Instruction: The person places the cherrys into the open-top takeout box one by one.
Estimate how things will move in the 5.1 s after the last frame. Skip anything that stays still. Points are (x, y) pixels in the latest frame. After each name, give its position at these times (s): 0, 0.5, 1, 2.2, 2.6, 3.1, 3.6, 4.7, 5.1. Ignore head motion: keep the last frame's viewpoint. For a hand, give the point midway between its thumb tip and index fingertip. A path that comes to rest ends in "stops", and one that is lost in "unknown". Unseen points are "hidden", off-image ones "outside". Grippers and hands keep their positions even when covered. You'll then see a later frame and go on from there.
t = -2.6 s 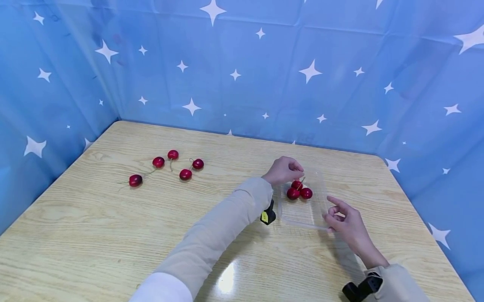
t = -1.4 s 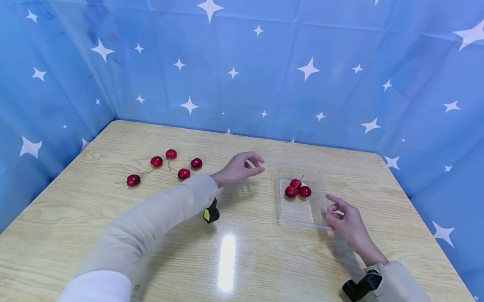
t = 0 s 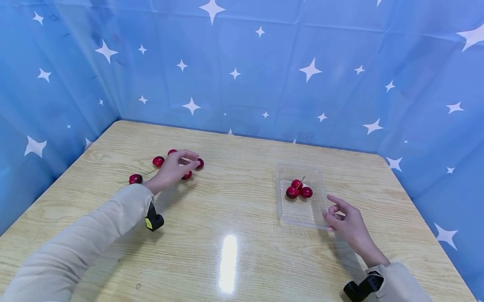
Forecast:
red cherry with stem: (187, 175) (187, 175) (187, 175) (182, 179) (183, 179) (191, 179) (196, 182) (221, 188) (233, 184)
left hand: (204, 161) (197, 159) (198, 162) (196, 166) (194, 166) (194, 166) (200, 168) (228, 174) (244, 170)

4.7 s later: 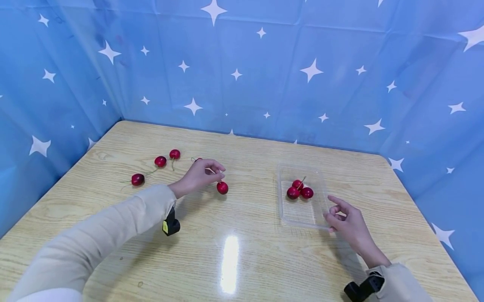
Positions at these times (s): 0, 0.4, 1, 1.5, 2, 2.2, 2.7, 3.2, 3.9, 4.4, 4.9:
red cherry with stem: (222, 188) (234, 184) (255, 177) (267, 168) (282, 163) (284, 168) (286, 169) (290, 174) (295, 183) (295, 184) (287, 181)
left hand: (229, 174) (245, 170) (266, 163) (277, 155) (293, 150) (296, 154) (297, 156) (303, 162) (306, 170) (303, 171) (301, 170)

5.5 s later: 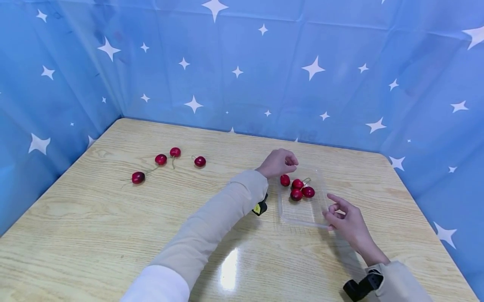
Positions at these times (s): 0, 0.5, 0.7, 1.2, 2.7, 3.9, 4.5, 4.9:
left hand: (303, 167) (298, 165) (290, 169) (264, 162) (198, 157) (201, 161) (203, 161) (205, 161)

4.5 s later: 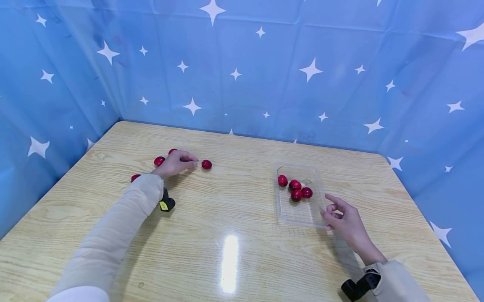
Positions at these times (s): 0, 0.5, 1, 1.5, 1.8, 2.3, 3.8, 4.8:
red cherry with stem: (206, 164) (208, 163) (210, 165) (215, 171) (215, 171) (223, 176) (269, 177) (288, 181)
left hand: (202, 162) (204, 163) (209, 164) (215, 167) (217, 166) (227, 169) (275, 171) (300, 174)

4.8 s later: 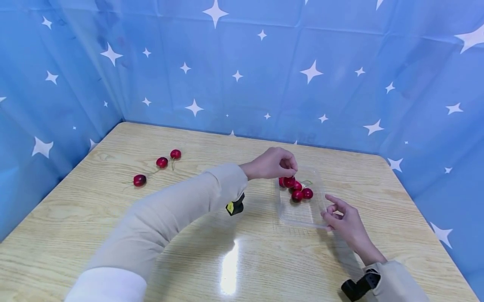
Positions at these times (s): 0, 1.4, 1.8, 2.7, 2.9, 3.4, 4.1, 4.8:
red cherry with stem: (289, 181) (306, 195) (306, 199) (303, 201) (305, 206) (308, 215) stops
left hand: (301, 174) (318, 188) (317, 190) (316, 188) (317, 186) (313, 183) (286, 177) (245, 165)

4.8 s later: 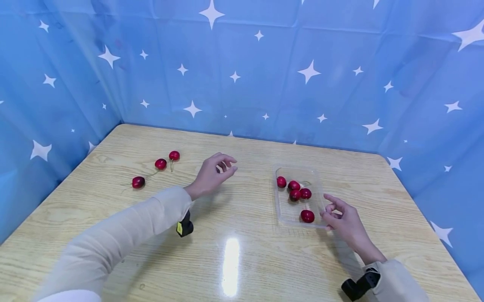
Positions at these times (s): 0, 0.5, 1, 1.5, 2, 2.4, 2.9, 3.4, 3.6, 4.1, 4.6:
left hand: (243, 165) (213, 155) (181, 150) (155, 154) (138, 164) (135, 177) (135, 185) (133, 186) (133, 186) (130, 183) (128, 177)

